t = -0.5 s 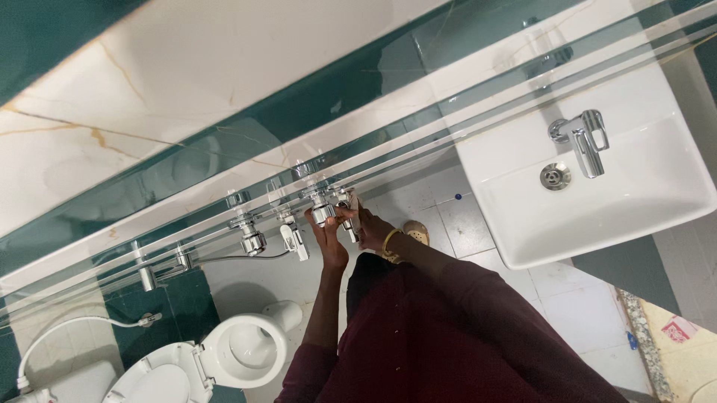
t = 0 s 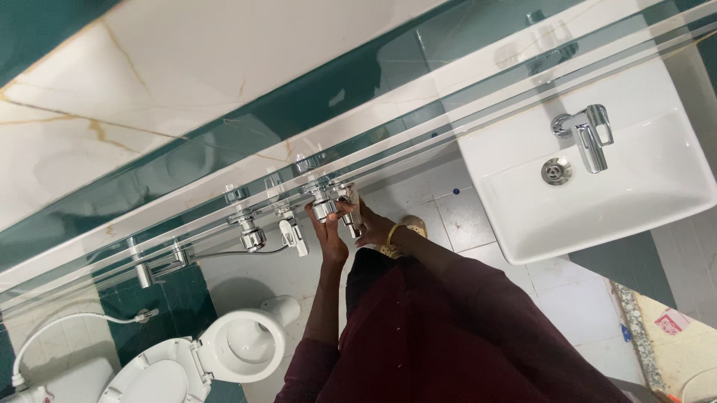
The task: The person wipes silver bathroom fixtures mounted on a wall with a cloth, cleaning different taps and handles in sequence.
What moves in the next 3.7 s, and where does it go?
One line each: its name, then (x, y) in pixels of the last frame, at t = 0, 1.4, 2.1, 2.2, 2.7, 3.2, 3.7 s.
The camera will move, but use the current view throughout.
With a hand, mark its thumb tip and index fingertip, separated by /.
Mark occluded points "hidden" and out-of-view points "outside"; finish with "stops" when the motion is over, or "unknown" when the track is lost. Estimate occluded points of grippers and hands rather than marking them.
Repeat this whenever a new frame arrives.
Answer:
off-white cleaning cloth: (355, 206) (372, 218) (340, 193) (340, 191) (348, 185) stops
left hand: (332, 212)/(324, 196) (341, 216)/(337, 203) (329, 211)/(327, 199) (334, 217)/(334, 203) (340, 214)/(336, 200) (338, 208)/(336, 190) (346, 206)/(337, 188)
right hand: (354, 247)/(355, 194) (372, 224)/(368, 203) (334, 212)/(330, 194) (338, 210)/(338, 192) (346, 197)/(356, 194) (344, 193)/(348, 184) (350, 191)/(351, 181)

